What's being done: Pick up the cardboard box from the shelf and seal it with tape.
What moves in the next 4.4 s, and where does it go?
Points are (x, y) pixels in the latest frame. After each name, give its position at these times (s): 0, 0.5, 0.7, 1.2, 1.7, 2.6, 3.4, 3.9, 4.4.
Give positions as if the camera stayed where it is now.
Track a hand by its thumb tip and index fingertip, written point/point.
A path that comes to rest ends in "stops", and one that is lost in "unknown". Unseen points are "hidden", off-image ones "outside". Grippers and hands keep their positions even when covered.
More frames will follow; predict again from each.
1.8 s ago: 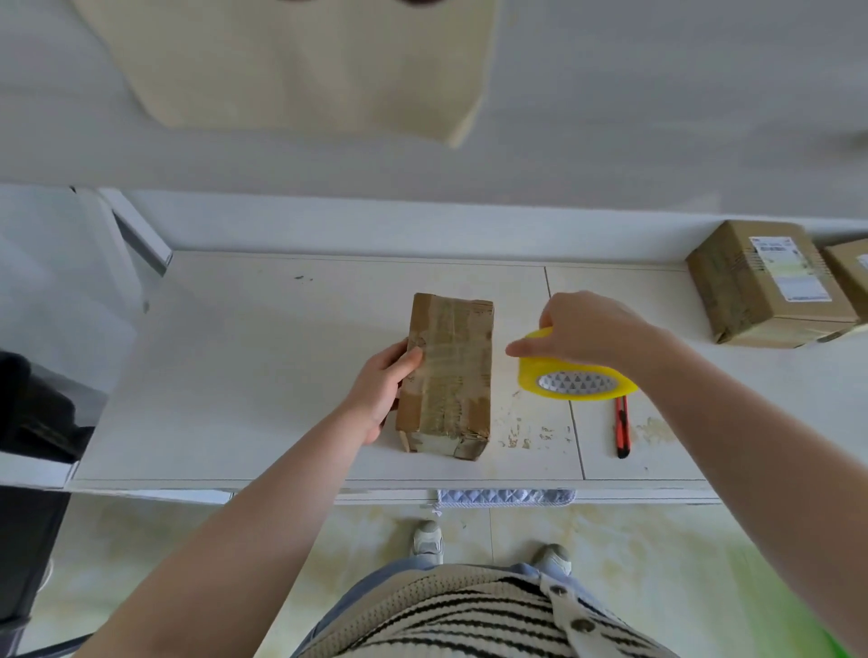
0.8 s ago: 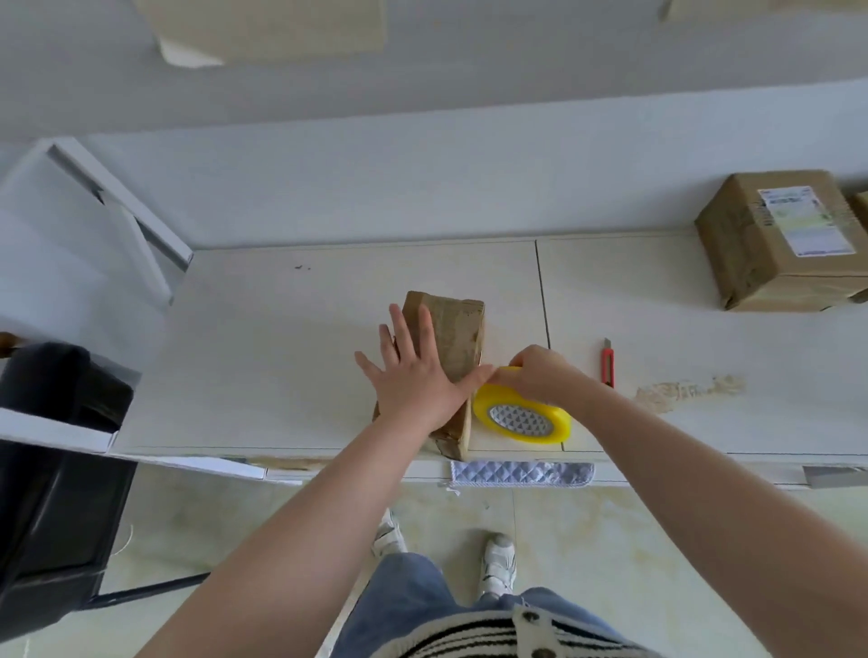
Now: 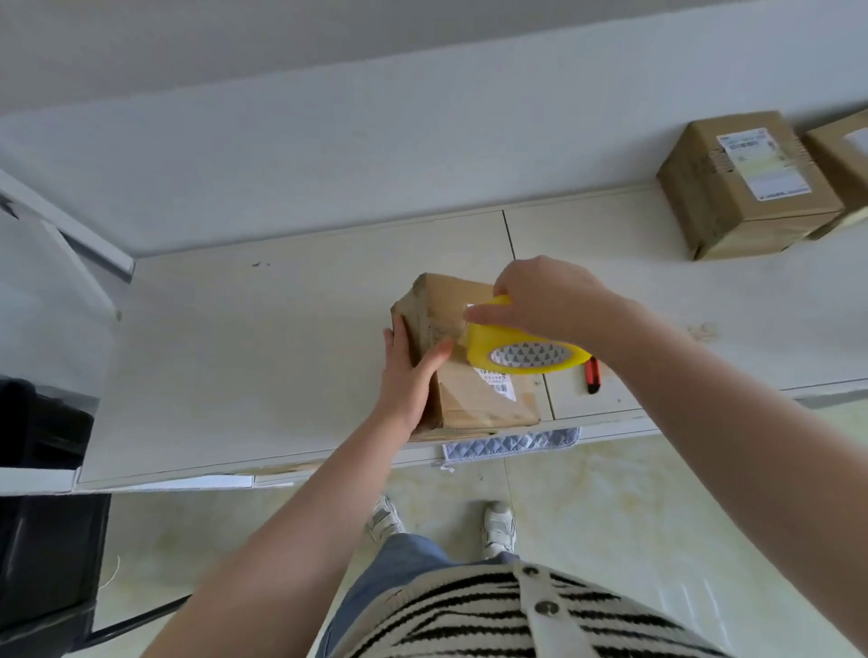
cardboard box with torn labels: (458, 360) (433, 370) (441, 367) (443, 367) (450, 366) (402, 360) (420, 366) (410, 366) (408, 366)
yellow tape roll: (528, 345) (487, 349) (533, 354) (542, 368) (542, 368) (508, 357) (481, 327) (509, 336) (498, 364)
left hand: (452, 340)/(403, 311) (384, 365)/(398, 364) (390, 363)/(406, 364) (394, 363)/(407, 365) (453, 344)/(415, 301) (410, 333)/(365, 298) (408, 343)/(395, 319) (384, 343)/(383, 327) (384, 346)/(374, 326)
right hand: (462, 307)/(508, 307) (409, 331)/(462, 315) (452, 333)/(506, 317) (474, 350)/(519, 345) (476, 349)/(520, 346) (442, 330)/(499, 332) (409, 296)/(465, 297) (426, 329)/(480, 306) (438, 340)/(477, 347)

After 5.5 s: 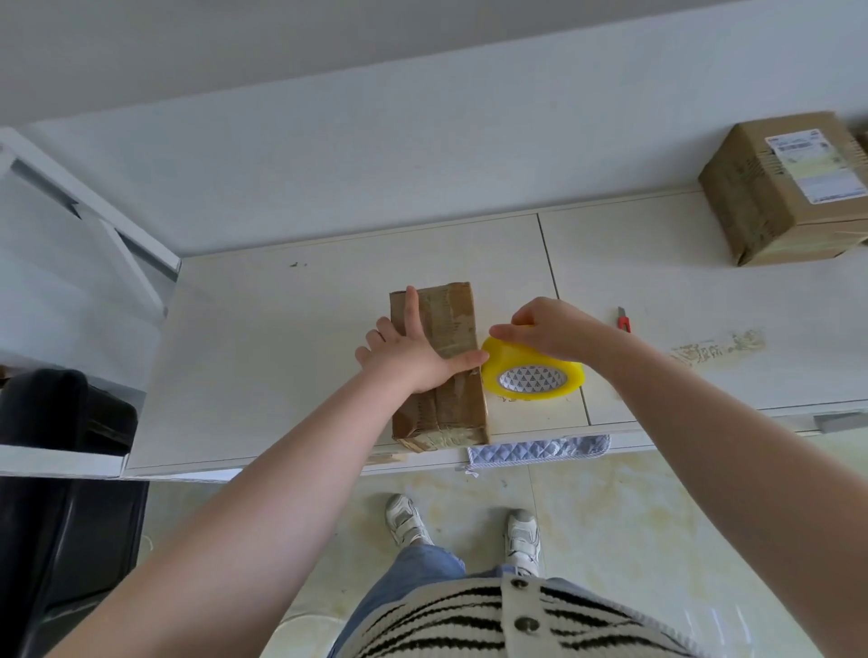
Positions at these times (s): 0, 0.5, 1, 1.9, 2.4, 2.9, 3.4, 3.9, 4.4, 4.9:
cardboard box with torn labels: (439, 366) (442, 364) (463, 353) (434, 366) (437, 363) stops
yellow tape roll: (533, 370) (535, 362) (530, 320) (479, 338) (532, 353) (534, 360) (538, 362) (555, 350) (545, 346) (545, 346)
red utility knife: (624, 324) (624, 324) (624, 324) (624, 324) (624, 324) (624, 324) (624, 324) (624, 324) (627, 337) (561, 254)
left hand: (489, 352)/(405, 285) (488, 344)/(404, 283) (472, 325)/(405, 287) (396, 341)/(397, 333) (399, 346)/(410, 339) (453, 320)/(427, 271) (473, 336)/(448, 287) (486, 339)/(450, 287) stops
right hand: (487, 326)/(519, 349) (508, 322)/(532, 347) (498, 279)/(531, 307) (429, 315)/(493, 304) (474, 341)/(531, 340) (477, 344)/(532, 347) (474, 342)/(531, 346) (501, 341)/(543, 339) (625, 340)/(645, 330) (546, 261)/(549, 261)

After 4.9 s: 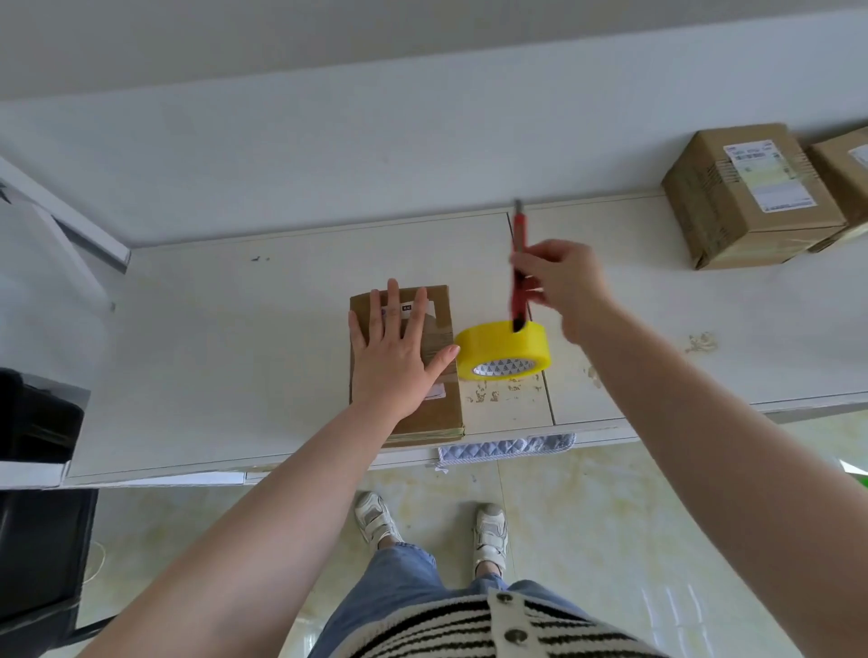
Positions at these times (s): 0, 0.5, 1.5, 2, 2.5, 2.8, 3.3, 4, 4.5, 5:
yellow tape roll: (502, 351) (502, 351) (502, 351) (502, 351) (528, 374) (546, 362) (556, 337) (559, 349) (552, 332) (528, 316)
red utility knife: (519, 266) (511, 352) (593, 336) (601, 349) stops
left hand: (454, 342)/(418, 288) (445, 337)/(411, 284) (448, 341)/(411, 285) (448, 340)/(413, 285) (444, 338)/(412, 285) (490, 331)/(458, 272) (542, 298)/(526, 309) (551, 301)/(553, 241) (545, 288)/(542, 291) (504, 257)/(503, 270)
right hand: (513, 263)/(515, 264) (487, 331)/(503, 350) (598, 325)/(584, 334) (464, 342)/(455, 325) (490, 366)/(486, 365) (542, 331)/(534, 321) (544, 317)/(546, 301) (562, 293)/(558, 306) (552, 284)/(548, 293) (565, 297)/(536, 309)

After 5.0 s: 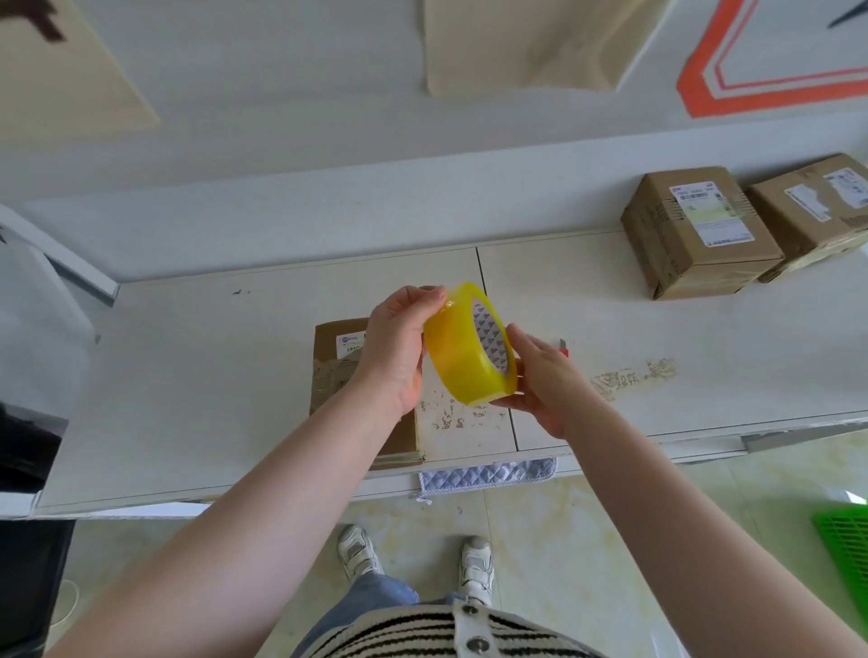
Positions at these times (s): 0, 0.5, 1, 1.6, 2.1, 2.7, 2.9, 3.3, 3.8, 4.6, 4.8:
cardboard box with torn labels: (359, 391) (359, 391) (364, 391) (361, 388) (357, 386) (375, 384) (368, 387) (341, 372) (387, 360) (423, 477) (600, 450)
yellow tape roll: (471, 345) (493, 364) (502, 370) stops
left hand: (446, 291)/(441, 303) (386, 302)/(380, 291) (362, 370)/(333, 379) (331, 366)/(305, 360) (373, 350)/(331, 315) (371, 349)/(351, 336) (368, 354)/(354, 340) (287, 358)/(337, 368) (333, 338)/(357, 342) (425, 449)/(430, 301) (582, 461)/(529, 376)
right hand: (510, 327)/(486, 338) (526, 347)/(523, 342) (403, 378)/(416, 361) (400, 366)/(396, 385) (390, 362)/(386, 370) (380, 352)/(402, 353) (373, 357)/(396, 355) (394, 338)/(405, 341) (414, 342)/(416, 334) (432, 469)/(487, 360) (639, 476)/(628, 456)

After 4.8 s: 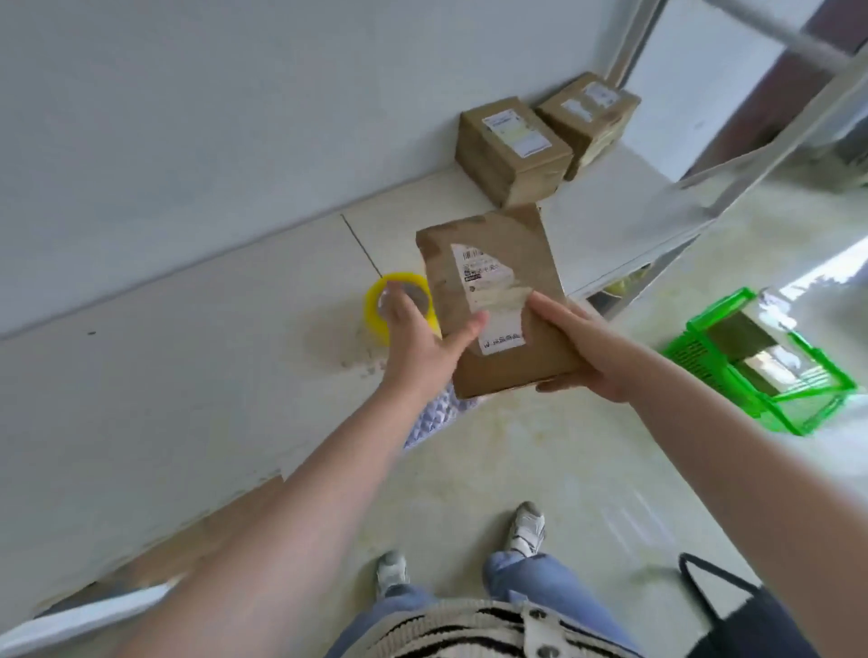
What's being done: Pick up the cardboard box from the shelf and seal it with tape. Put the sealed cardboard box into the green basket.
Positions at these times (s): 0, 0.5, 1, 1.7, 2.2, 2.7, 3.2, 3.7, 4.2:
cardboard box with torn labels: (496, 301) (781, 341) outside outside (811, 363) (801, 362) (833, 341) (833, 341) hidden
left hand: (486, 314)/(427, 273) (778, 332)/(751, 327) outside/(866, 307) outside/(854, 296) (795, 332)/(792, 305) (789, 336)/(790, 306) (822, 303)/(806, 298) (809, 255)/(809, 261) (708, 214)/(717, 216)
right hand: (527, 303)/(519, 307) (813, 344)/(801, 344) outside outside (830, 361)/(827, 364) (819, 357)/(820, 365) (849, 320)/(845, 328) (854, 250)/(855, 256) (763, 191)/(755, 207)

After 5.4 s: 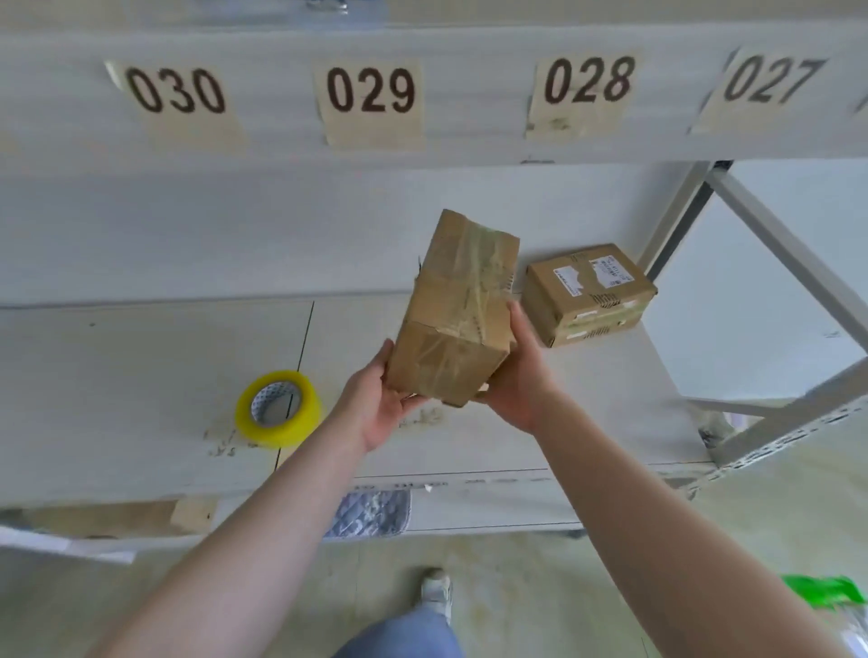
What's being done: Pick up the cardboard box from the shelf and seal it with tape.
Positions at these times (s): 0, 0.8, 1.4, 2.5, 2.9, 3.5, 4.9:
yellow tape roll: (278, 408) (278, 408) (265, 405) (52, 337) (43, 340) (61, 359) (163, 386)
cardboard box with a hole: (453, 309) (173, 373) (104, 409) outside stops
left hand: (386, 347)/(418, 346) (144, 365)/(179, 375) (120, 405)/(134, 408) (22, 337)/(19, 335) outside (2, 342)/outside (105, 397)/(102, 403)
right hand: (500, 302)/(465, 318) (210, 374)/(239, 362) (234, 422)/(258, 404) (66, 374)/(73, 355) (50, 339)/(101, 343) (64, 349)/(106, 358) (117, 360)/(170, 360)

